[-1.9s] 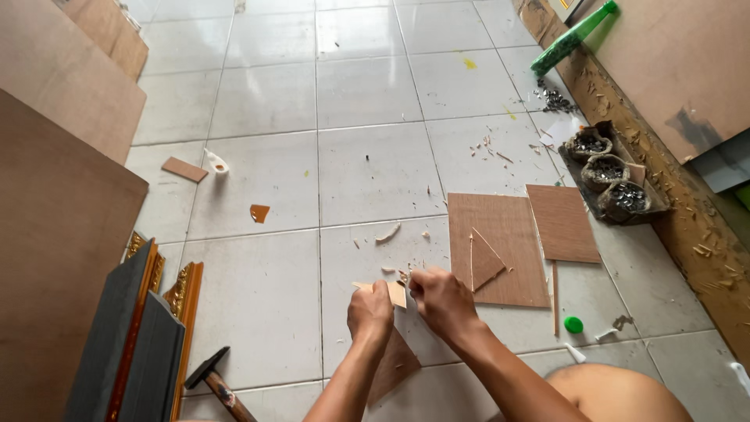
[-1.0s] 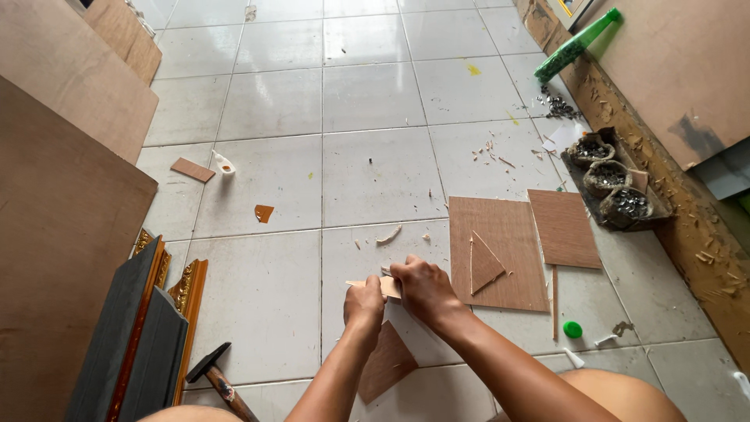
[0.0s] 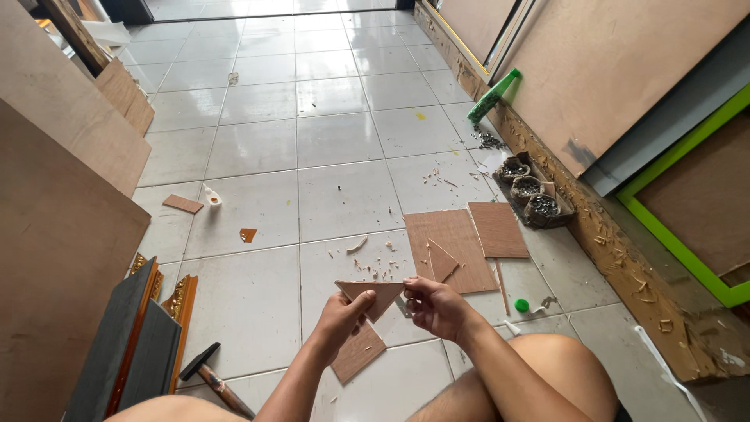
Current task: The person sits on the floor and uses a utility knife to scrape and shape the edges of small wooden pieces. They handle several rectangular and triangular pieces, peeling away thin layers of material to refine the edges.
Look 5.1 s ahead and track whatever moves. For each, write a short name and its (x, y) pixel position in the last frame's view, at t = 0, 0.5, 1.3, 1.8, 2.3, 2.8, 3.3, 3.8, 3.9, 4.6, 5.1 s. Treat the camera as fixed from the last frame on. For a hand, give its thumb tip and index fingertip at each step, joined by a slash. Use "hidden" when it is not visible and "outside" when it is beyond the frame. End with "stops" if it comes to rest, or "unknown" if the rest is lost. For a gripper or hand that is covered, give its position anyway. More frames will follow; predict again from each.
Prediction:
triangular plywood piece: (374, 295) (356, 300) (458, 304) stops
triangular plywood piece: (441, 261) (441, 261) (440, 260) (370, 281) (349, 293) (348, 294) (352, 294) (358, 294) (358, 296) (362, 298) (364, 299)
metal utility knife blade: (404, 306) (390, 292) (398, 299) (395, 299) (392, 299) (365, 296) (367, 295) hidden hidden hidden hidden
left hand: (374, 293)/(368, 311) (354, 295)/(350, 293) (378, 294)/(380, 293) (377, 290)/(369, 284) (337, 303)/(338, 291) (348, 304)/(338, 295) (348, 305)/(342, 297) (341, 308)/(350, 299) (341, 309)/(349, 300) (343, 313)/(357, 302) (343, 318)/(361, 302)
right hand: (404, 282)/(410, 286) (394, 293)/(402, 305) (429, 279)/(453, 246) (384, 283)/(380, 289) (397, 311)/(398, 304) (370, 303)/(369, 303) (372, 300)/(375, 306) (377, 303)/(379, 306) stops

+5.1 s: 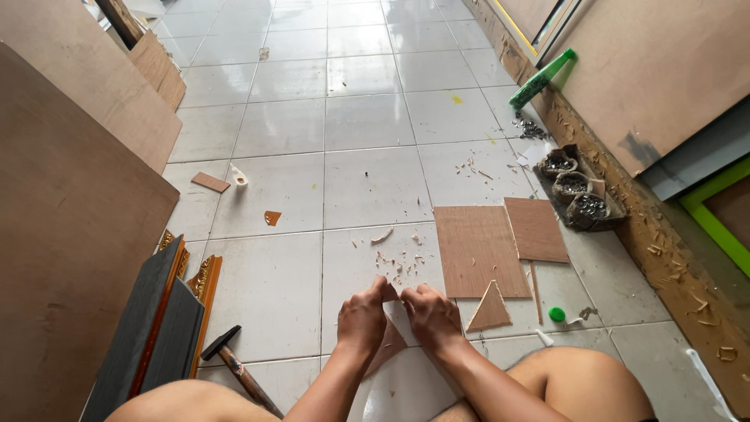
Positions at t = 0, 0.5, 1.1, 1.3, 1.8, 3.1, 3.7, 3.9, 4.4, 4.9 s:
triangular plywood piece: (389, 293) (385, 291) (375, 288) (383, 277) (367, 288) (374, 277) (363, 263) (373, 261) (343, 273) (365, 274)
left hand: (366, 310)/(386, 296) (365, 303)/(379, 293) (372, 293)/(370, 281) (368, 274)/(356, 296) (374, 296)/(375, 301) (373, 280)/(374, 292) (371, 265)/(380, 282) (383, 270)/(385, 296) (351, 273)/(362, 290) (373, 277)/(381, 298)
right hand: (404, 300)/(407, 304) (407, 300)/(407, 301) (401, 284)/(402, 283) (403, 284)/(407, 284) (381, 309)/(393, 307) (390, 284)/(393, 296) (402, 281)/(399, 296) (398, 288)/(403, 298) (399, 300)/(416, 314) (386, 294)/(386, 295)

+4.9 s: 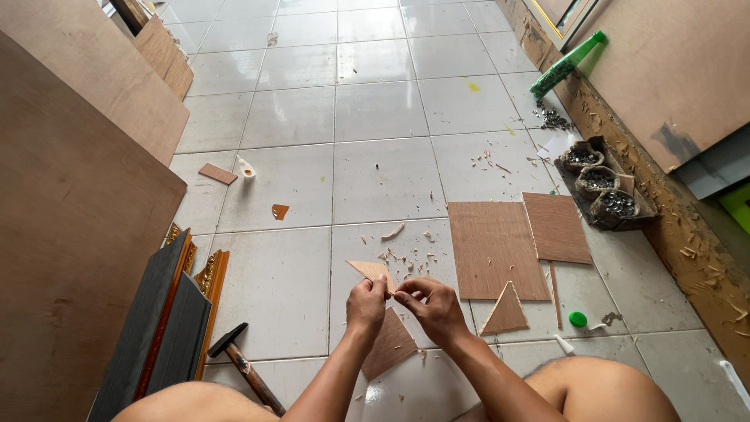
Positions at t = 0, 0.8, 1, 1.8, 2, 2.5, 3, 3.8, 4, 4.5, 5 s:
triangular plywood piece: (373, 272) (378, 292) (378, 289) stops
metal utility knife blade: (420, 288) (424, 291) (421, 292) (392, 291) (390, 291) (391, 292) (387, 290) (388, 291) (386, 290) (391, 293) (391, 295)
left hand: (381, 275)/(389, 296) (377, 288)/(379, 302) (379, 291)/(383, 302) (371, 286)/(377, 294) stops
right hand: (394, 293)/(394, 294) (434, 307)/(440, 285) (433, 304)/(434, 290) (405, 297)/(397, 292) (405, 294)/(399, 293) (405, 297)/(400, 297) (410, 294)/(398, 295) (413, 296)/(399, 298) (417, 301)/(404, 305) (407, 297)/(403, 302) (399, 299)/(401, 301)

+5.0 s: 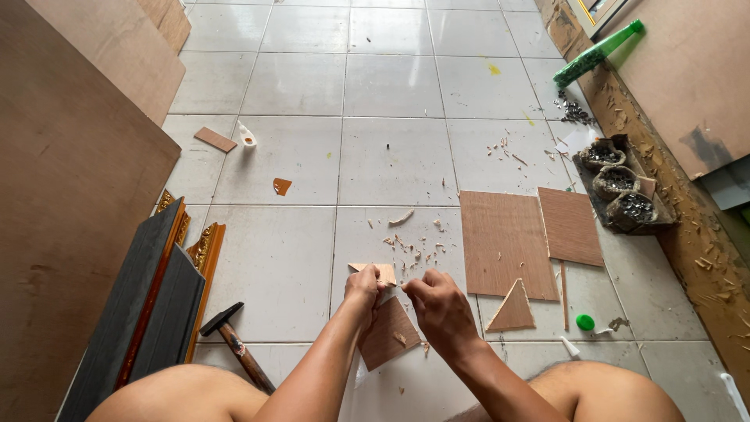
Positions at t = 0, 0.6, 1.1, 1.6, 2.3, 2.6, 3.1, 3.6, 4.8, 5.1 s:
metal utility knife blade: (397, 285) (393, 282) (393, 281) (393, 275) (393, 276) (392, 276) (397, 274) (398, 271) (395, 270) (401, 269)
right hand: (406, 290)/(407, 292) (411, 288)/(411, 296) (409, 285)/(409, 293) (408, 283)/(407, 289) (406, 280)/(405, 285) (416, 284)/(411, 293) (413, 281)/(413, 288) (413, 279)/(414, 286) (405, 277)/(410, 284) (408, 274)/(408, 281)

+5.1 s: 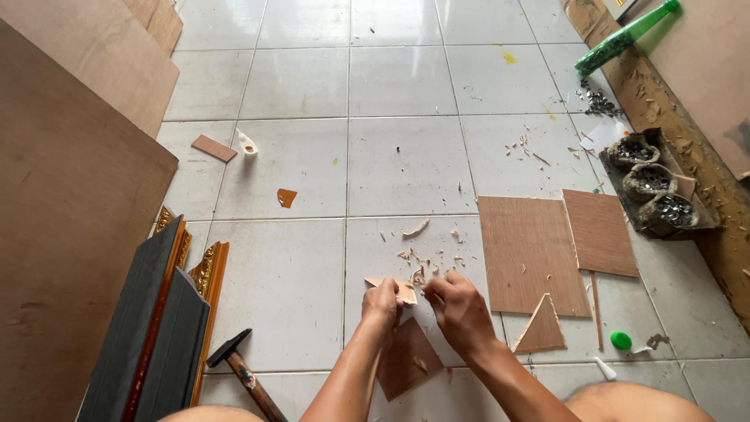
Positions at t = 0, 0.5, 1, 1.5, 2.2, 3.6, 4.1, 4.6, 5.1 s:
triangular plywood piece: (400, 290) (398, 288) (398, 289) (425, 308) (396, 307) (389, 288) stops
metal utility knife blade: (418, 285) (407, 281) (402, 277) (429, 285) (439, 298) (411, 305) stops
left hand: (395, 287)/(400, 301) (395, 286)/(398, 296) (390, 285)/(397, 298) (430, 310)/(418, 322) (395, 299)/(392, 317) (379, 291)/(395, 303) (380, 291)/(397, 301) (380, 286)/(400, 296) (377, 286)/(397, 297)
right hand: (426, 291)/(427, 298) (419, 289)/(419, 294) (417, 285)/(417, 291) (434, 298)/(448, 304) (446, 315)/(444, 311) (430, 315)/(422, 311) (438, 312)/(422, 312) (425, 316)/(419, 307) (436, 311)/(426, 311)

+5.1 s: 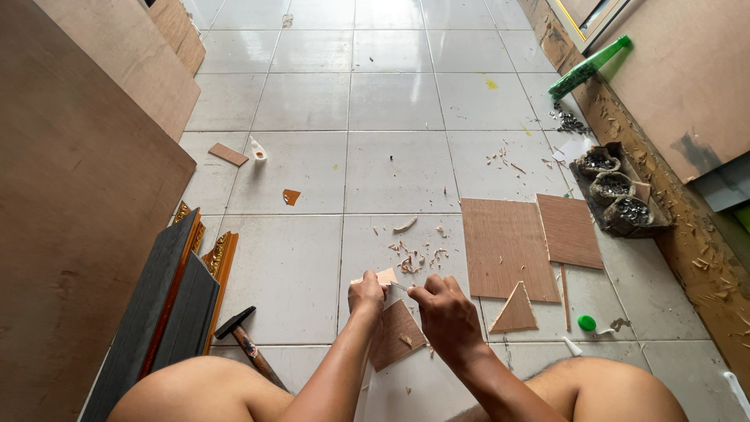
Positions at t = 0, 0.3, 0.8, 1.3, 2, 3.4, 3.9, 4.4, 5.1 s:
right hand: (421, 293)/(412, 293) (430, 297)/(416, 301) (410, 300)/(405, 288) (421, 296)/(416, 302) (413, 292)/(409, 293) (409, 282)/(402, 287) (413, 286)/(406, 291) stops

